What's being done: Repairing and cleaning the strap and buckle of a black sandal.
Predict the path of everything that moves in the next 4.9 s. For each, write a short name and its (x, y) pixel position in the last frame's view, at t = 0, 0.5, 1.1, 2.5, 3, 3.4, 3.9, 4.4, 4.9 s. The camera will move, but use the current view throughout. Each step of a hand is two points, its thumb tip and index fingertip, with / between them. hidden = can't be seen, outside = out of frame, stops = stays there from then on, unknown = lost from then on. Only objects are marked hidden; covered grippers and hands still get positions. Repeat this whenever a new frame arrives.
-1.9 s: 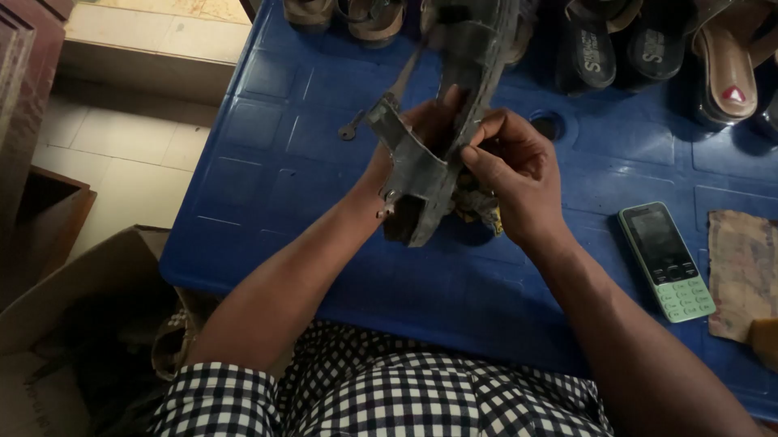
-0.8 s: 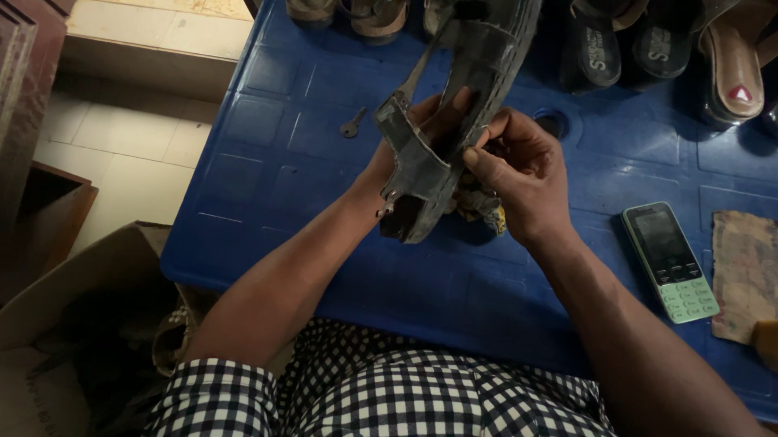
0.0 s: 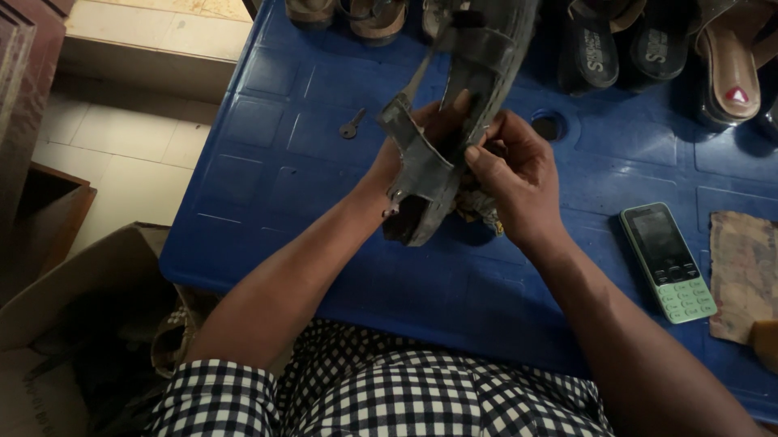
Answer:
black sandal with buckle strap: (462, 109) (464, 111) (461, 111) (463, 111) (455, 110) (444, 105) (390, 90) (410, 97) (392, 86)
yellow patterned cloth rag: (479, 206) (479, 206) (479, 206) (479, 206) (479, 206) (479, 206) (458, 178) (457, 159) (450, 165)
left hand: (460, 125)/(471, 121) (455, 120)/(472, 113) (446, 108)/(474, 123) (458, 110)/(479, 121) (455, 117)/(468, 125) (440, 115)/(458, 109) (392, 103)/(380, 49) (405, 99)/(416, 79) (390, 80)/(410, 95)
right hand: (475, 151)/(477, 152) (477, 155)/(474, 148) (473, 154)/(477, 151) (485, 137)/(502, 132) (504, 121)/(506, 126) (497, 126)/(480, 128) (463, 167)/(457, 147) (458, 159)/(491, 104) (430, 192)/(447, 136)

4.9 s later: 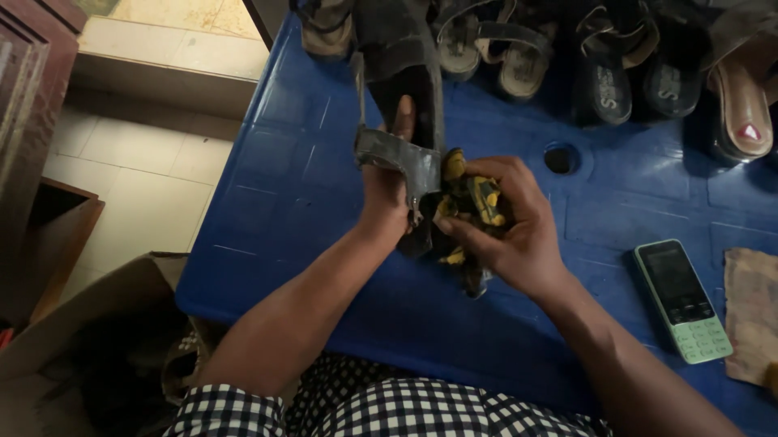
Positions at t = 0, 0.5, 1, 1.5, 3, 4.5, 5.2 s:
black sandal with buckle strap: (407, 119) (399, 119) (429, 115) (430, 109) (440, 122) (435, 113) (459, 111)
yellow patterned cloth rag: (474, 216) (501, 210) (481, 199) (491, 216) (565, 240) (517, 268) (488, 232)
left hand: (406, 114)/(425, 126) (403, 126)/(411, 116) (431, 130)/(439, 133) (435, 121)/(431, 132) (438, 131)/(416, 154) (432, 121)/(431, 121) (453, 150)/(451, 124)
right hand: (445, 224)/(463, 171) (470, 213)/(485, 174) (455, 220)/(460, 182) (455, 226)/(470, 204) (495, 214)/(500, 192) (474, 238)/(471, 220) (465, 224)/(474, 202)

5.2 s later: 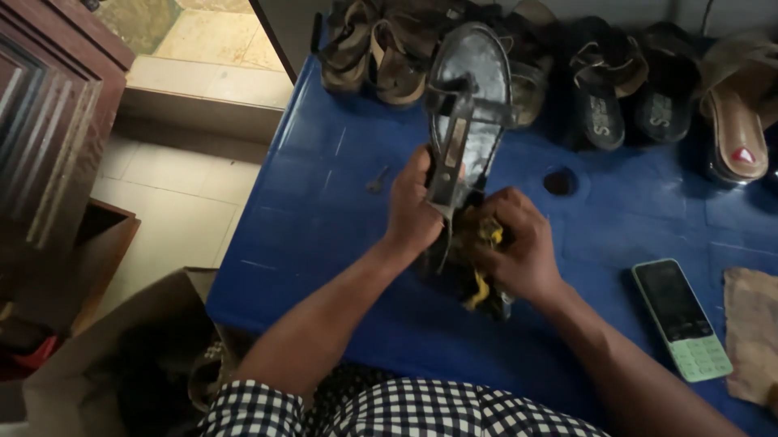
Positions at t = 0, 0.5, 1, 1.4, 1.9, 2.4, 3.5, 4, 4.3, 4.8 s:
black sandal with buckle strap: (464, 140) (451, 149) (426, 138) (424, 140) (389, 118) (359, 113) (461, 188) (455, 195) (453, 208) (453, 210)
yellow patterned cloth rag: (481, 252) (504, 284) (495, 320) stops
left hand: (459, 174)/(457, 151) (450, 168)/(449, 156) (418, 144)/(416, 152) (415, 152)/(422, 142) (381, 134)/(380, 116) (347, 119)/(353, 115) (437, 197)/(447, 186) (503, 212)/(511, 162) (467, 182)/(476, 151) (463, 171)/(476, 160)
right hand: (471, 243)/(479, 223) (488, 262)/(487, 264) (469, 255)/(468, 250) (445, 260)/(450, 246) (488, 232)/(487, 216) (503, 216)/(504, 187) (548, 191)/(549, 174) (513, 206)/(536, 180) (494, 228)/(506, 172) (521, 202)/(501, 201)

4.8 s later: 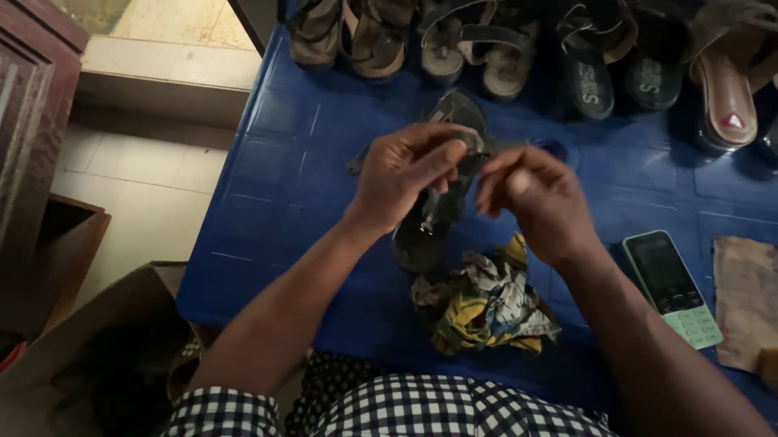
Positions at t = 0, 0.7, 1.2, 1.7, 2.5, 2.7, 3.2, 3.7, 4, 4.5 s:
black sandal with buckle strap: (440, 188) (446, 166) (447, 169) stops
left hand: (449, 146)/(463, 134) (466, 198)/(471, 160) (473, 207)/(478, 162) (464, 187)/(468, 155) (438, 162)/(460, 171) (440, 159)/(456, 165) (436, 151)/(452, 154) (444, 166)/(460, 152) (453, 178)/(468, 158) (461, 183)/(469, 160)
right hand: (512, 176)/(490, 176) (507, 178)/(494, 174) (502, 185)/(490, 188) (475, 205)/(485, 162) (471, 204)/(472, 187) (474, 196)/(474, 181) (488, 183)/(492, 174) (484, 182)/(488, 178) (484, 184)/(488, 180) (477, 187)/(486, 151)

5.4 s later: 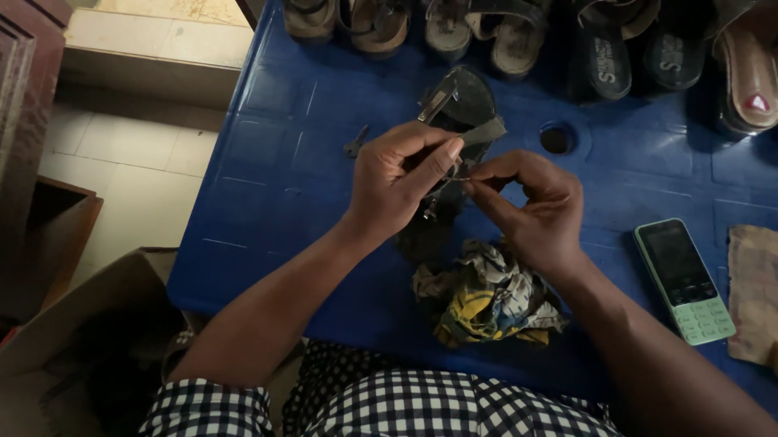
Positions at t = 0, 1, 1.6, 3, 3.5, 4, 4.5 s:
left hand: (453, 149)/(459, 146) (449, 152)/(463, 132) (440, 153)/(458, 146) (449, 157)/(461, 148) (454, 166)/(461, 153) stops
right hand: (471, 189)/(477, 182) (480, 171)/(487, 166) (480, 174)/(489, 166) (486, 171)/(488, 165) (480, 172)/(484, 169) stops

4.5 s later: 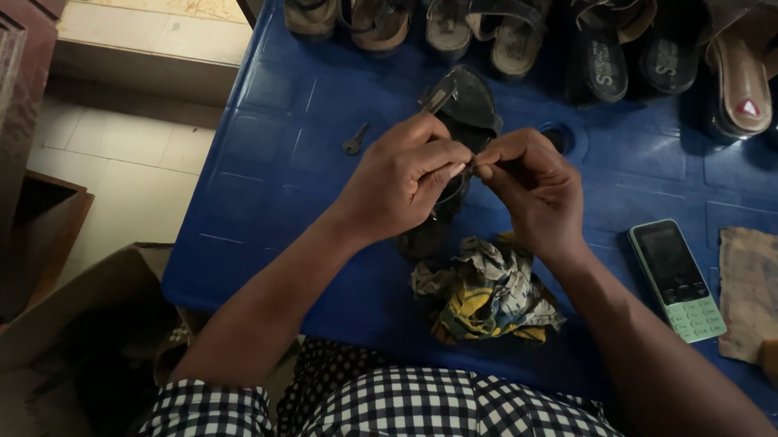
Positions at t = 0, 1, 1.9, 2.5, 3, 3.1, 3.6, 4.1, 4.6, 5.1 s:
left hand: (458, 165)/(470, 154) (475, 187)/(475, 150) (459, 177)/(471, 156) (459, 180)/(456, 166) (465, 186)/(456, 153) (458, 182)/(469, 149) (474, 196)/(482, 177) (470, 188)/(471, 166) (472, 186)/(473, 166) (469, 182)/(469, 172)
right hand: (483, 170)/(484, 168) (483, 172)/(485, 166) (482, 172)/(485, 169) (496, 162)/(506, 170) (510, 151)/(517, 141) (516, 145)/(523, 139) (506, 154)/(517, 116) (514, 157)/(542, 118) (495, 160)/(488, 152) (485, 165)/(485, 151)

